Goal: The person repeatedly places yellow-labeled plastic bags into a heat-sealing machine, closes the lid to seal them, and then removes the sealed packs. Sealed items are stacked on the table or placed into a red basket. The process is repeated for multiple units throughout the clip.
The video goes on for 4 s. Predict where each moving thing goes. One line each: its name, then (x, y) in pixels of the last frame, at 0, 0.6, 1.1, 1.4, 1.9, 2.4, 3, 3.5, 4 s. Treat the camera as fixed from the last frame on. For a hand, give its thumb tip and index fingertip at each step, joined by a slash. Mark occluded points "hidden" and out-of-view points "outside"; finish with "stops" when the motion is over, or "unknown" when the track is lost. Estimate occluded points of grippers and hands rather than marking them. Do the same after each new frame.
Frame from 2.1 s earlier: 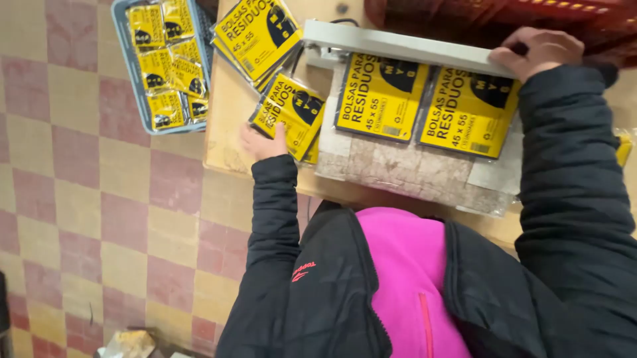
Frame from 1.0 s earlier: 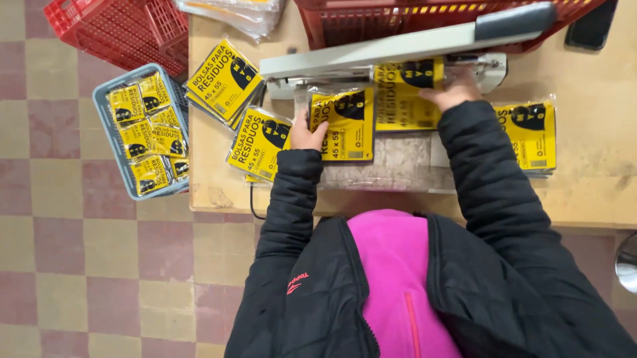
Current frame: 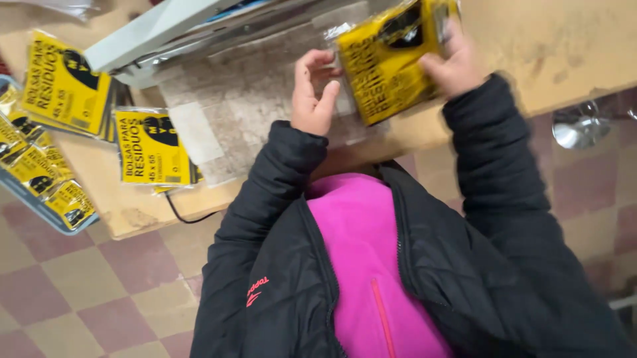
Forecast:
grey heat sealer lid: (169, 22) (169, 22) (169, 22) (169, 22) (169, 22) (169, 22) (169, 22) (169, 22) outside
yellow-labeled bag pack: (390, 62) (420, 34) (412, 34) (401, 35) stops
yellow-labeled bag pack: (154, 147) (154, 147) (171, 142) (160, 150) (246, 111) (205, 68) (213, 65) (217, 59) (193, 56)
yellow-labeled bag pack: hidden hidden hidden hidden (278, 88) (300, 29) (291, 30) (293, 27) (281, 20)
left hand: (329, 81)/(316, 53) (157, 144)/(141, 143) (153, 140)/(130, 135) (148, 167)/(120, 161) (194, 96)/(195, 89) (141, 47)/(134, 55) (152, 37)/(144, 45) (147, 32)/(142, 44) (281, 90)/(264, 48)
right hand: (419, 59)/(426, 17) (447, 31)/outside unknown

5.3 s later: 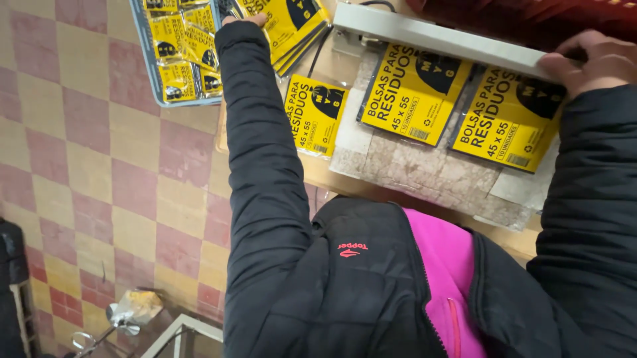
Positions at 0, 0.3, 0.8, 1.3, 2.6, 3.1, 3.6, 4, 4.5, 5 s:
grey heat sealer lid: (488, 50) (488, 48) (501, 45) (503, 33) (529, 51) stops
yellow-labeled bag pack: (415, 94) (415, 94) (415, 94) (418, 76) (457, 106) (630, 196) (611, 184) stops
yellow-labeled bag pack: (508, 119) (508, 119) (508, 119) (508, 119) (529, 128) hidden hidden hidden hidden hidden
yellow-labeled bag pack: (284, 22) (280, 30) (307, 92) (301, 85) (301, 85) (301, 85) (301, 85) (323, 101) (355, 121) (416, 114)
left hand: (259, 16)/(229, 16) (253, 29)/(227, 19) (297, 102)/(261, 92) (411, 68)/(380, 38) (436, 102)/(437, 85) (588, 171)/(604, 144) (325, 94)/(308, 78) (306, 107)/(296, 93) (327, 132)/(314, 106) (382, 77)/(383, 76)
right hand: (544, 62)/(565, 53) (554, 62)/(569, 50) (549, 53)/(568, 42) (543, 36)/(567, 25) (524, 127)/(544, 122) outside (615, 191)/outside (401, 168)/(403, 148) (400, 126)/(393, 109) (538, 119)/(539, 121)

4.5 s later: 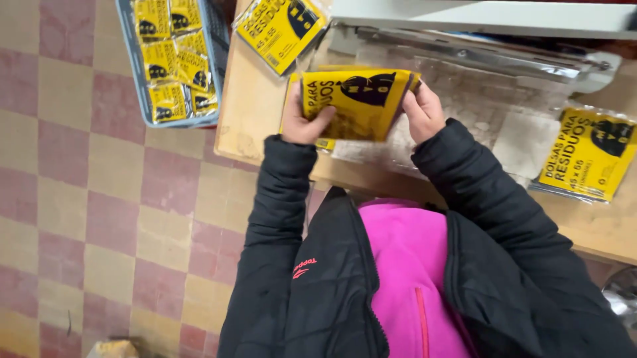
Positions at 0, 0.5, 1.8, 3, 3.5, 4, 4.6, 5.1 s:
grey heat sealer lid: (488, 15) (488, 15) (488, 15) (482, 35) (496, 42) (498, 42) (499, 36) outside
yellow-labeled bag pack: (353, 102) (408, 99) (410, 76) (422, 86) (422, 86) (421, 84) (419, 80) (418, 76)
yellow-labeled bag pack: hidden (489, 100) (508, 86) (522, 95) (522, 95) (522, 95) (522, 95) (525, 89)
left hand: (330, 107)/(317, 81) (376, 60)/(376, 59) (386, 30)/(379, 29) (309, 98)/(289, 90) (321, 104)/(296, 82) (421, 79)/(395, 53) (417, 82)/(391, 53) (407, 75)/(395, 63)
right hand: (402, 94)/(394, 79) (524, 84)/(525, 86) (548, 68)/(577, 57) (548, 50)/(558, 38) (550, 52)/(562, 47) (539, 42)/(547, 38) (542, 35)/(556, 29) (555, 83)/(568, 90)

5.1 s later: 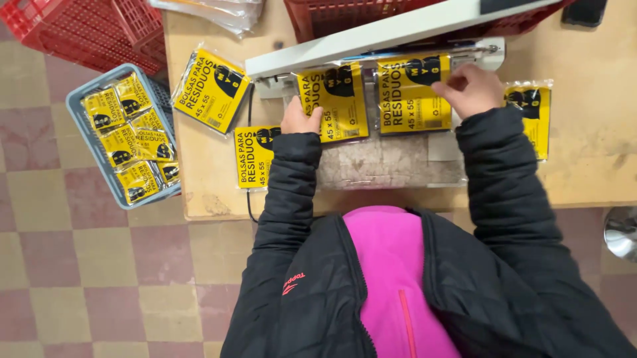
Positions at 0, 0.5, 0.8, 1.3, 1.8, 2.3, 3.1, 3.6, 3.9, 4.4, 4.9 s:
yellow-labeled bag pack: (333, 101) (324, 104) (359, 121) (473, 103) (481, 101) hidden hidden hidden hidden hidden hidden
yellow-labeled bag pack: (414, 93) (417, 88) (403, 105) hidden hidden hidden hidden hidden hidden hidden hidden
stack of yellow-labeled packs: (526, 123) (526, 123) (526, 123) (513, 111) (502, 101) (499, 105) outside outside (625, 144) outside outside
left hand: (319, 106)/(306, 99) (308, 115)/(294, 95) (327, 121)/(326, 102) (455, 94)/(453, 76) (475, 106)/(466, 81) (481, 137)/(478, 136) (629, 123)/(585, 77) (598, 138)/outside (608, 143)/(624, 97) outside outside
right hand: (435, 83)/(449, 84) (439, 86)/(448, 69) (394, 115)/(399, 94) (508, 94)/(543, 55) (482, 92)/(492, 55) (497, 100)/(484, 84) (595, 131)/(569, 105) (603, 152)/(581, 124) (608, 179)/(586, 148) (636, 208)/(614, 174) outside

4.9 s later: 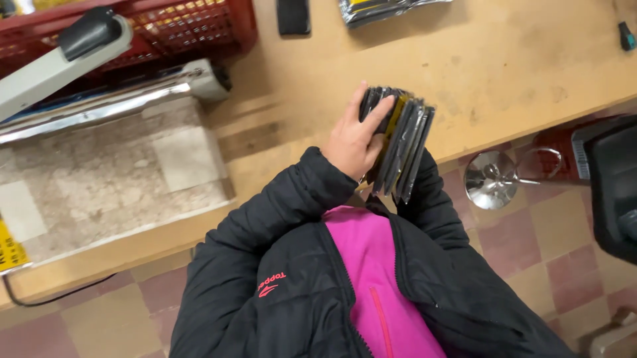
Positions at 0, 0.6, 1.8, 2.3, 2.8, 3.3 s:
stack of yellow-labeled packs: (396, 141) (437, 128) outside (468, 19) hidden hidden
left hand: (372, 137)/(391, 97) (382, 95)/(401, 114) (475, 7)/outside (288, 127)/(292, 140) outside outside
right hand: (396, 140)/(376, 116) (459, 114)/(434, 106) (487, 11)/outside (484, 33)/(487, 26) (222, 192)/(215, 186) outside

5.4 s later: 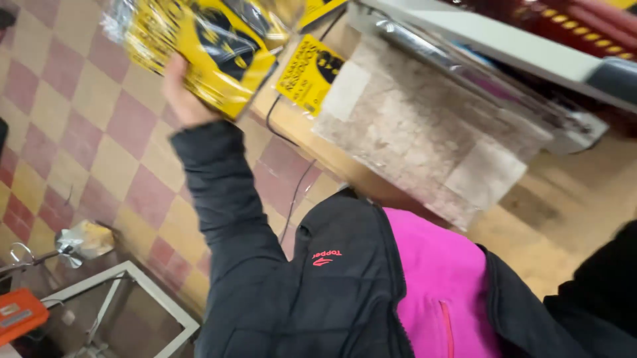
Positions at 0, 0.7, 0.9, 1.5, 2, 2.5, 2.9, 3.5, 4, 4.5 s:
bunch of yellow-labeled packs: (204, 50) (316, 56) (326, 64) (324, 38) stops
yellow-labeled bag pack: hidden hidden hidden (327, 72) (365, 92) (402, 84) (402, 84) (419, 74) (409, 69) (417, 64)
yellow-labeled bag pack: hidden hidden hidden hidden (450, 82) (484, 152) (459, 146) (490, 125) (480, 122) (495, 112)
left hand: (174, 56)/(184, 32) (290, 65)/(255, 45) (317, 41)/(302, 25) (282, 26)/(284, 21) (333, 48)/(333, 42) (460, 103)/(465, 90) (446, 76)/(443, 78) (420, 7)/(412, 7) (404, 4)/(390, 6) (407, 27)/(400, 4)

